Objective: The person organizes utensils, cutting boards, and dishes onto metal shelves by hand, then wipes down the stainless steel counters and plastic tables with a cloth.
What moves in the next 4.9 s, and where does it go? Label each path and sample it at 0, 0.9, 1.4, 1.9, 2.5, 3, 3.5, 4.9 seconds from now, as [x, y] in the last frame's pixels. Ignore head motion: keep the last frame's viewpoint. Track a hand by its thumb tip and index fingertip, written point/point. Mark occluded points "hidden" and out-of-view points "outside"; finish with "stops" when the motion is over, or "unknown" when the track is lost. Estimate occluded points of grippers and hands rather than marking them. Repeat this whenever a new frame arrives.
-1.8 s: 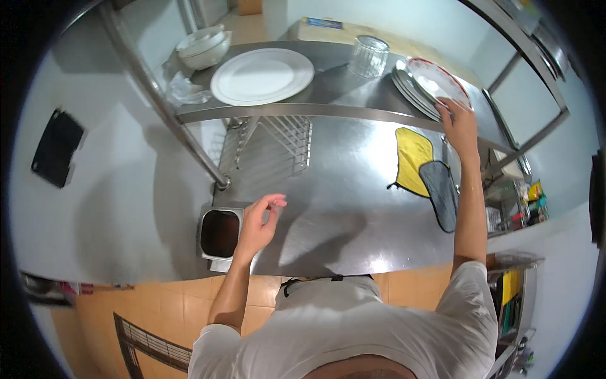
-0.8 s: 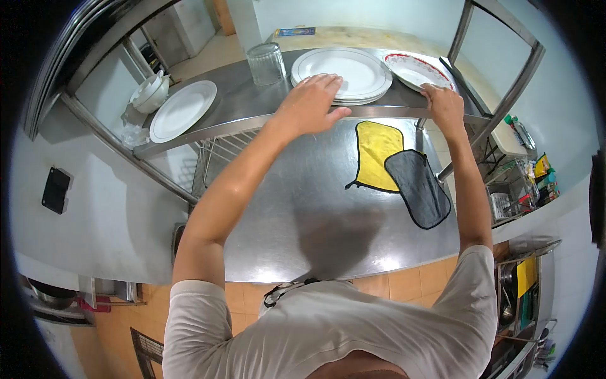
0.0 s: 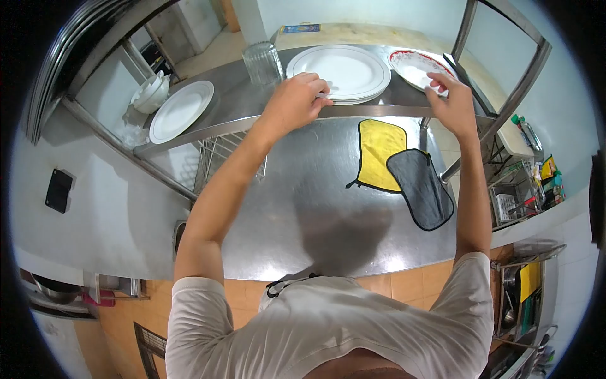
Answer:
large white plate: [339, 72] [338, 82] [202, 118] [181, 112] [174, 115] [166, 115] [164, 114] hidden
large white plate: hidden hidden [316, 74] [316, 74] [316, 74] [316, 74] [322, 74] [174, 116]
left hand: [329, 101]/[327, 89] [312, 112]/[321, 106] [164, 159]/[166, 153] [157, 145]/[161, 135] [162, 146]/[164, 132] [162, 143]/[164, 131] [217, 180]/[214, 168] [211, 230]/[212, 224]
right hand: [429, 87]/[428, 79] [382, 91]/[385, 87] [210, 115]/[218, 106] [190, 107]/[196, 106] [188, 108]/[201, 103] [200, 131]/[205, 109] [324, 103]/[324, 91] [183, 124]/[172, 124]

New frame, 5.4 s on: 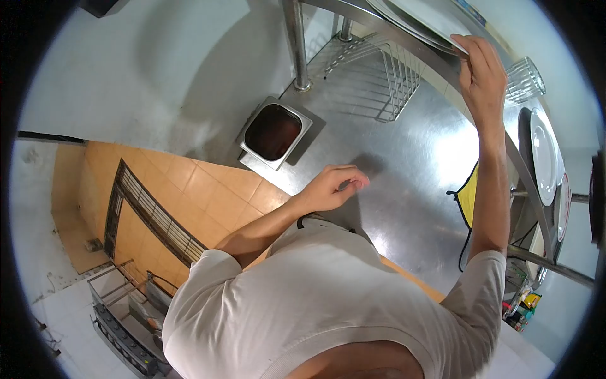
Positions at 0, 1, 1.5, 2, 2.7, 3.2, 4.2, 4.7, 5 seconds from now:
large white plate: [544, 156] [544, 156] [548, 163] [534, 182] [442, 19] [429, 8] outside stops
ribbed clear drinking glass: [523, 81] [523, 81] [523, 81] [523, 81] [523, 81] [523, 81] [523, 81] [519, 73] [502, 40]
left hand: [358, 185]/[366, 184] [376, 186]/[384, 182] [505, 181]/[509, 165] [532, 187]/[532, 164] [404, 8]/[399, 13] outside outside stops
right hand: [462, 54]/[454, 36] [470, 78]/[474, 45] [541, 197]/[545, 188] [527, 224]/[531, 219] [490, 80]/[485, 66] [474, 61]/[465, 39] [488, 47]/[506, 28] [513, 61]/[526, 51] [493, 32]/[506, 22]

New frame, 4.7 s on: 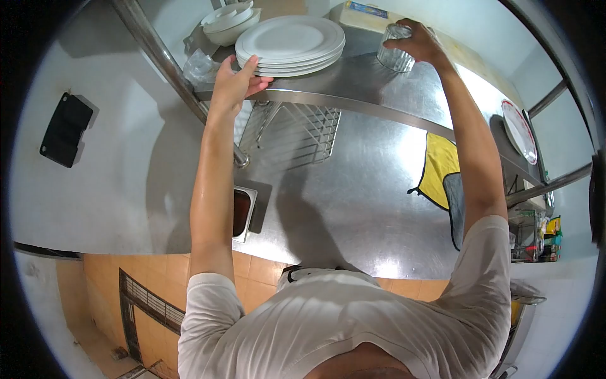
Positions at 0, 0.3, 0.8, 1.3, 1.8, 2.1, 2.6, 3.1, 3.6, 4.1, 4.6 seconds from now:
red-rimmed patterned plate: [520, 132] [520, 132] [520, 132] [515, 124] [510, 114] [488, 77] [401, 93] [286, 31] [280, 35] [292, 30] [292, 30]
ribbed clear drinking glass: [398, 48] [371, 29] [357, 30] stops
yellow cloth with gray backing: [437, 171] [437, 171] [437, 171] [437, 171] [437, 171] [437, 171] [437, 171] [437, 171] [437, 171] [443, 170] [422, 199]
left hand: [256, 56]/[238, 59] [257, 56]/[238, 58] [256, 59]/[236, 58] [286, 138]/[263, 111] [344, 200]/[345, 185] [340, 207]/[342, 193] [349, 186]/[332, 129] [287, 203]/[281, 175] [301, 205]/[302, 185] [328, 223]/[330, 209] [362, 249]/[363, 237]
right hand: [386, 43]/[397, 22] [359, 29]/[370, 8] [342, 25]/[355, 7] [509, 138]/[516, 122] [509, 134]/[509, 127] [491, 101]/[489, 94] [432, 130]/[421, 125] [312, 48]/[301, 44] [325, 53]/[313, 48] [417, 186]/[427, 177] [389, 228]/[393, 211]

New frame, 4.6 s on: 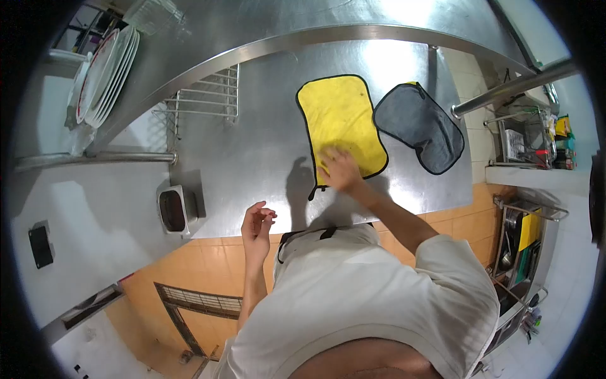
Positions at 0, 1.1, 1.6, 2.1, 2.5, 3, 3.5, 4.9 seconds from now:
yellow cloth with gray backing: [341, 128] [268, 125] [237, 217] [372, 210] [411, 201] [437, 190] [459, 148] [438, 176]
gray cloth with black trim: [420, 126] [420, 126] [420, 126] [420, 126] [420, 126] [420, 126] [416, 125] [267, 163]
left hand: [269, 216]/[265, 204] [245, 252]/[241, 244] [235, 255]/[236, 249] [271, 259]/[272, 254] [328, 251]/[330, 245] [401, 195]/[404, 191] [428, 180]/[428, 165] [229, 170]/[218, 170]
right hand: [320, 172]/[319, 151] [253, 145]/[253, 120] [237, 233]/[231, 216] [342, 215]/[353, 197] [396, 215]/[400, 200] [415, 209]/[424, 193] [452, 150]/[458, 140] [423, 172]/[436, 157]

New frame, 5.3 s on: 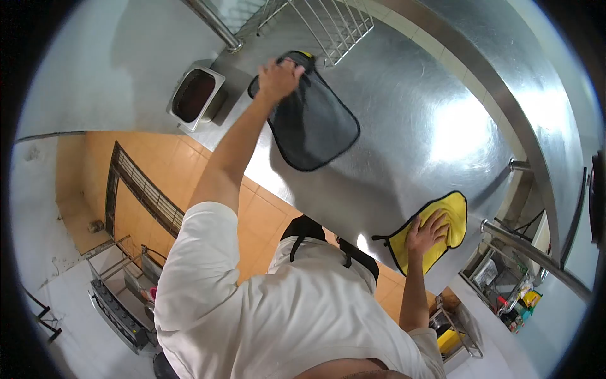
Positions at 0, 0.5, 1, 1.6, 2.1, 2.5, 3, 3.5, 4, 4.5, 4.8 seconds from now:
yellow cloth with gray backing: [428, 233] [427, 120] [477, 137] [399, 161] [426, 243] [453, 261] [398, 234] [230, 153] [221, 143] [255, 160] [402, 238]
gray cloth with black trim: [307, 116] [290, 84] stops
left hand: [298, 72]/[288, 65] [321, 163]/[329, 150] [326, 212]/[335, 205] [339, 206]/[348, 200] [407, 250]/[414, 239] [416, 285]/[415, 278] [256, 279]/[258, 278] [221, 256]/[223, 254] [232, 277]/[236, 277] [235, 269]/[239, 268] [236, 244]/[239, 243]
right hand: [419, 217]/[440, 210] [398, 107]/[415, 90] [473, 117]/[487, 114] [367, 164]/[383, 141] [405, 264]/[418, 248] [446, 257]/[464, 247] [372, 234]/[389, 214] [217, 173]/[208, 154] [208, 155]/[204, 134] [250, 182]/[250, 158] [387, 247]/[406, 237]

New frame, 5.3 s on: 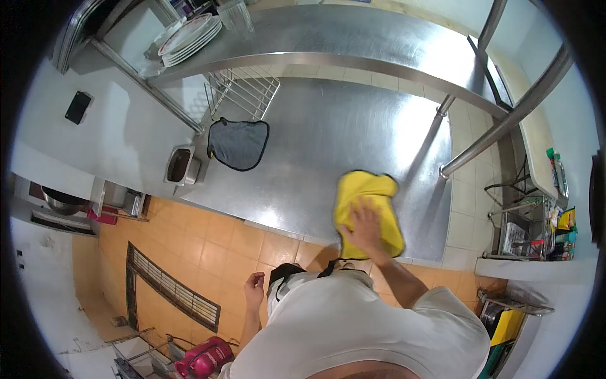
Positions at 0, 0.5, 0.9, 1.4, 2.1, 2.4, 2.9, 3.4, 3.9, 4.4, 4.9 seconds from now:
ribbed clear drinking glass: [235, 16] [235, 16] [235, 16] [235, 16] [235, 16] [235, 16] [235, 16] [234, 14] [270, 12] outside [186, 10]
yellow cloth with gray backing: [368, 214] [361, 182] [421, 172] [420, 49] [404, 30] [304, 18] [256, 36] [298, 28] [302, 36] [301, 31] [259, 28]
left hand: [260, 278]/[262, 274] [276, 200]/[281, 198] [284, 172]/[289, 168] [280, 177]/[286, 175] [256, 199]/[259, 196] [235, 177]/[239, 174] [182, 64]/[185, 55] [238, 17]/outside [272, 18]/outside [240, 1]/outside [190, 9]/outside
right hand: [348, 224]/[357, 204] [382, 181]/[369, 170] [478, 217]/[453, 164] [376, 30]/[392, 24] [379, 28]/[386, 17] [280, 24]/[292, 11] [231, 48]/[242, 29] [269, 35]/[287, 17] [292, 39]/[298, 16] [272, 34]/[292, 12] [229, 41]/[234, 24]

